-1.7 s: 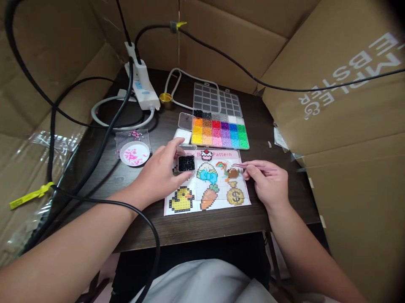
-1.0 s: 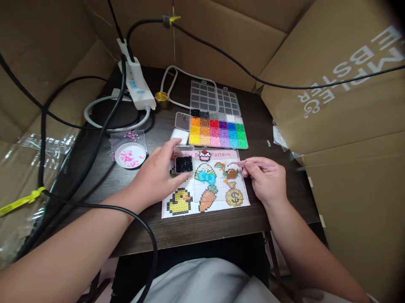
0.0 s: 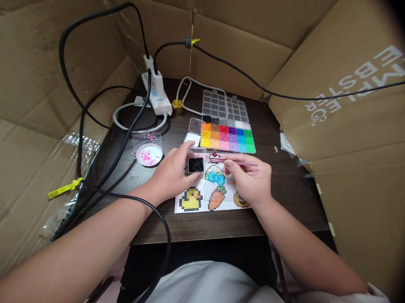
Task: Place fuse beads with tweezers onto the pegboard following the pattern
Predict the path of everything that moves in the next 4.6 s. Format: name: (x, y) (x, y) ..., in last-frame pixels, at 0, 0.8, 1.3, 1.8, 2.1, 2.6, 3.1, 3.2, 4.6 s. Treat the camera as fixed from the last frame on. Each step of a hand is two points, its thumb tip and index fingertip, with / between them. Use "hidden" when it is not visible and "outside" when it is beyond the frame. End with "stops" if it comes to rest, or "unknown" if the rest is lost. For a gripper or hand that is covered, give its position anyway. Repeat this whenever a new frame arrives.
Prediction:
pink tweezers: (235, 162) (222, 180) (264, 168) (259, 168) (258, 168) (259, 168) (228, 159) (220, 165) (264, 178)
right hand: (223, 161)/(221, 160) (213, 185)/(205, 186) (248, 169)/(248, 165) (249, 168)/(247, 169) (249, 169)/(247, 169) (250, 168)/(249, 168) (216, 161)/(215, 160) (210, 163)/(208, 163) (251, 177)/(249, 177)

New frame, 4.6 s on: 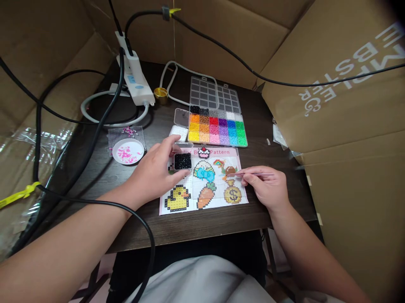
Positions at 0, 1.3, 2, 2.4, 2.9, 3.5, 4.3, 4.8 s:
pink tweezers: (254, 174) (245, 156) (259, 166) (250, 171) (248, 174) (247, 175) (249, 140) (224, 117)
small clear box of black beads: (183, 161) (183, 162) (182, 162) (175, 156) stops
left hand: (187, 170)/(181, 140) (186, 171)/(181, 140) (186, 171)/(180, 140) (182, 164)/(170, 134) (180, 163)/(168, 133) (180, 163)/(169, 134) (177, 163)/(170, 134) (176, 164)/(171, 136)
right hand: (241, 173)/(239, 173) (227, 156)/(227, 158) (249, 165)/(248, 165) (244, 171)/(241, 171) (241, 174)/(238, 174) (239, 175)/(236, 175) (243, 138)/(238, 142) (217, 115)/(217, 120)

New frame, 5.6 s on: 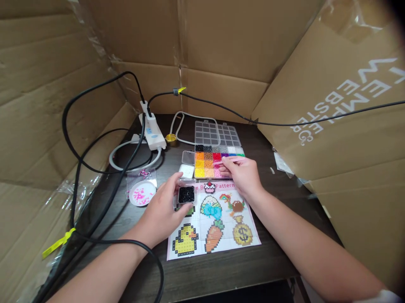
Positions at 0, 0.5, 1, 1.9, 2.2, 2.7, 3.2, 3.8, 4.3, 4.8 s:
pink tweezers: (227, 162) (262, 184) (257, 211) (262, 202) (237, 163) (227, 160) (229, 161) (257, 211) stops
right hand: (220, 157)/(221, 161) (249, 184)/(247, 183) (248, 211)/(246, 213) (253, 199)/(250, 201) (233, 161)/(231, 165) (219, 160)/(220, 162) (224, 158)/(224, 160) (249, 211)/(246, 211) stops

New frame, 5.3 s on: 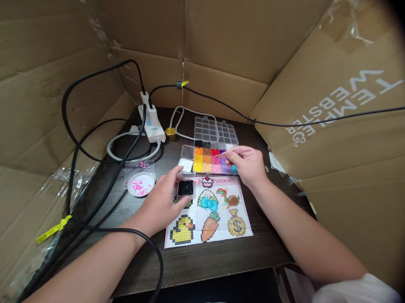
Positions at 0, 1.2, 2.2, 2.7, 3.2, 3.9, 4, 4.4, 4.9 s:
pink tweezers: (228, 154) (224, 165) (223, 153) (222, 159) (219, 166) (228, 171) (228, 170) (225, 172) (223, 174)
right hand: (224, 151)/(223, 155) (219, 165)/(219, 167) (216, 151)/(216, 154) (215, 158)/(212, 160) (216, 166)/(210, 168) (220, 170)/(219, 173) (219, 170)/(218, 173) (218, 172)/(216, 175) (218, 174)/(215, 176)

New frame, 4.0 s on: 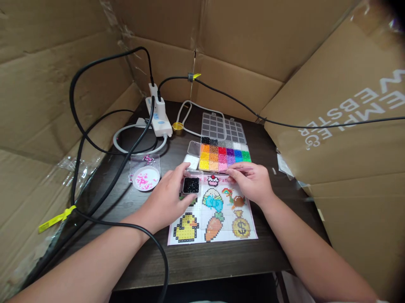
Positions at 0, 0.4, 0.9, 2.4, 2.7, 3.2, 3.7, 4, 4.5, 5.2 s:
pink tweezers: (237, 170) (233, 172) (231, 173) (233, 153) (265, 169) (240, 154) (231, 157) stops
right hand: (227, 169)/(226, 172) (226, 171)/(223, 174) (225, 172)/(222, 175) (226, 151)/(225, 151) (252, 167)/(250, 166) (233, 154)/(231, 154) (224, 155)/(223, 157) stops

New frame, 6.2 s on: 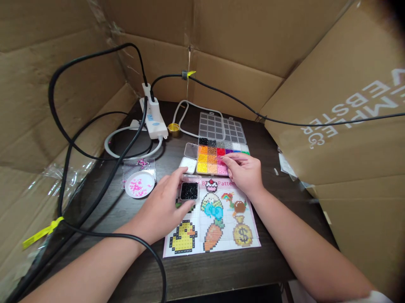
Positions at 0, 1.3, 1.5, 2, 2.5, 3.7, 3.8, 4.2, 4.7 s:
pink tweezers: (231, 158) (232, 158) (235, 156) (243, 162) (276, 209) (263, 216) (263, 216) (263, 216) (255, 160)
right hand: (222, 157)/(221, 159) (223, 156)/(222, 159) (226, 155)/(225, 158) (231, 159)/(231, 161) (264, 206)/(260, 204) (251, 214)/(246, 213) (251, 214)/(246, 213) (251, 214)/(246, 213) (246, 159)/(240, 160)

